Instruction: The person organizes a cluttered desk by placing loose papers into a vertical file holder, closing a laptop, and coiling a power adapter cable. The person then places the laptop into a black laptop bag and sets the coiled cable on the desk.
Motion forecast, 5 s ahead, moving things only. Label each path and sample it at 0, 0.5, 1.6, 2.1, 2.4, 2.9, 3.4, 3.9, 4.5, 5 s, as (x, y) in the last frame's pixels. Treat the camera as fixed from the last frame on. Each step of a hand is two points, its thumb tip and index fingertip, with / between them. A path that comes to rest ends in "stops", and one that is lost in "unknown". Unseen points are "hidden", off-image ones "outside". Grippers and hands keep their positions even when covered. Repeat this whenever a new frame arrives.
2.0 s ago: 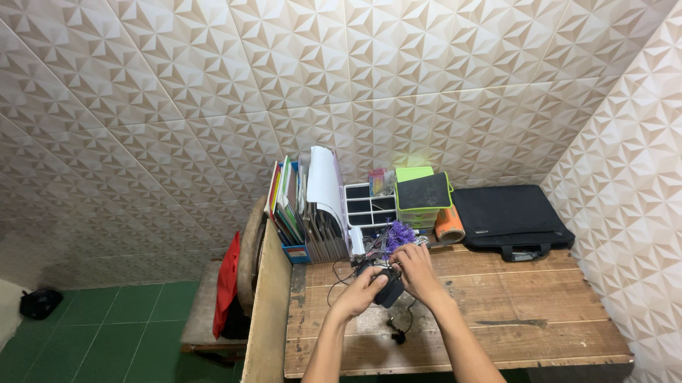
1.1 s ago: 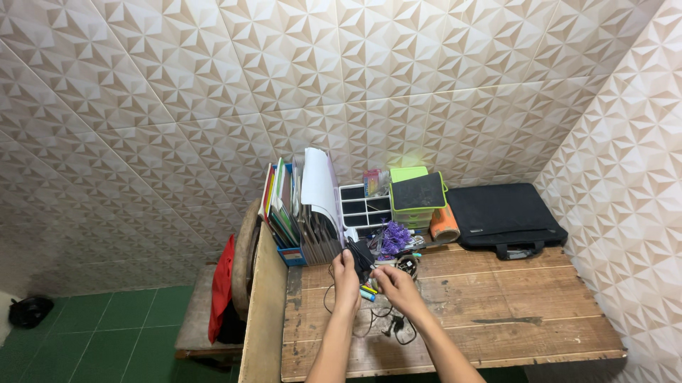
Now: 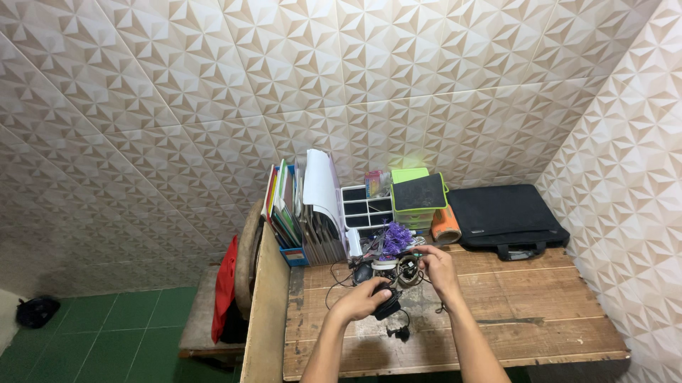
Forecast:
black power adapter with cable: (386, 301) (355, 259) (359, 266) (319, 251) (333, 244) (342, 243) (393, 291) (370, 253) (386, 289) (367, 248)
left hand: (388, 291)/(386, 280) (344, 251)/(340, 249) (359, 261)/(347, 255) (305, 251)/(317, 241) (318, 241)/(334, 238) (324, 237)/(341, 236) (389, 271)/(395, 267) (355, 245)/(361, 245) (383, 268)/(383, 269) (348, 241)/(362, 239)
right hand: (425, 257)/(412, 250) (390, 283)/(385, 284) (418, 259)/(413, 253) (442, 277)/(432, 273) (424, 277)/(417, 272) (376, 278)/(375, 271) (410, 255)/(400, 252) (383, 279)/(382, 270) (406, 253)/(408, 249) (379, 276)/(381, 275)

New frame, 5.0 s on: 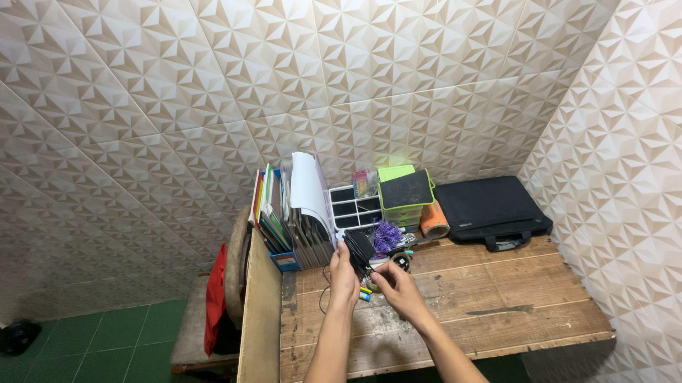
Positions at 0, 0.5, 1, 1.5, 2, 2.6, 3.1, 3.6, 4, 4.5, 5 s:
black power adapter with cable: (359, 249) (389, 294) (369, 262) (406, 321) (456, 298) (509, 297) (504, 278) (481, 263) (471, 250) (471, 242) (467, 241)
left hand: (340, 244)/(355, 241) (389, 277)/(387, 273) (350, 250)/(364, 248) (403, 297)/(415, 305) (444, 284)/(438, 282) (490, 282)/(497, 289) (471, 258)/(468, 247) (456, 241)/(458, 231) (464, 226)/(460, 222) (468, 226)/(464, 223) (469, 227)/(466, 223)
right hand: (373, 276)/(374, 275) (400, 261)/(399, 253) (379, 294)/(377, 286) (423, 306)/(421, 297) (470, 300)/(470, 288) (507, 311)/(526, 285) (514, 282)/(505, 281) (494, 263)/(489, 261) (482, 250)/(473, 252) (479, 240)/(478, 240) (477, 237)/(472, 239)

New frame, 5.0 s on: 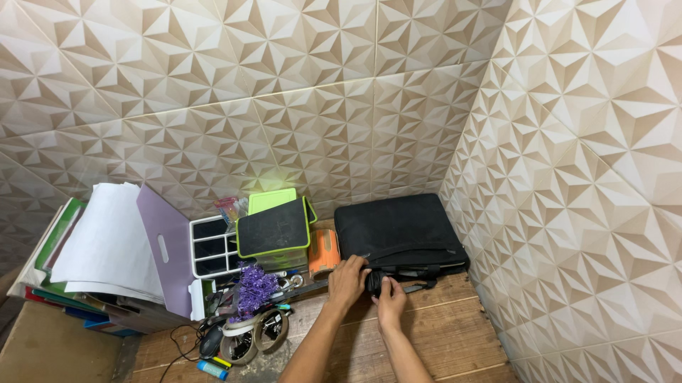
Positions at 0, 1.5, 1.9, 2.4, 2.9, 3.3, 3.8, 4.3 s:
black wired mouse: (210, 342) (210, 342) (210, 342) (210, 342) (210, 342) (225, 335) stops
left hand: (369, 270)/(365, 265) (374, 292)/(369, 272) (366, 361)/(354, 340) outside/(262, 376) outside/(206, 362) (217, 376)/(210, 350) (216, 366)/(213, 344) (211, 375)/(208, 354)
right hand: (386, 278)/(384, 277) (379, 288)/(373, 279) (372, 354)/(366, 343) (304, 373)/(303, 365) (231, 370)/(227, 335) (233, 350)/(229, 324) (230, 348)/(229, 332) (227, 354)/(228, 330)

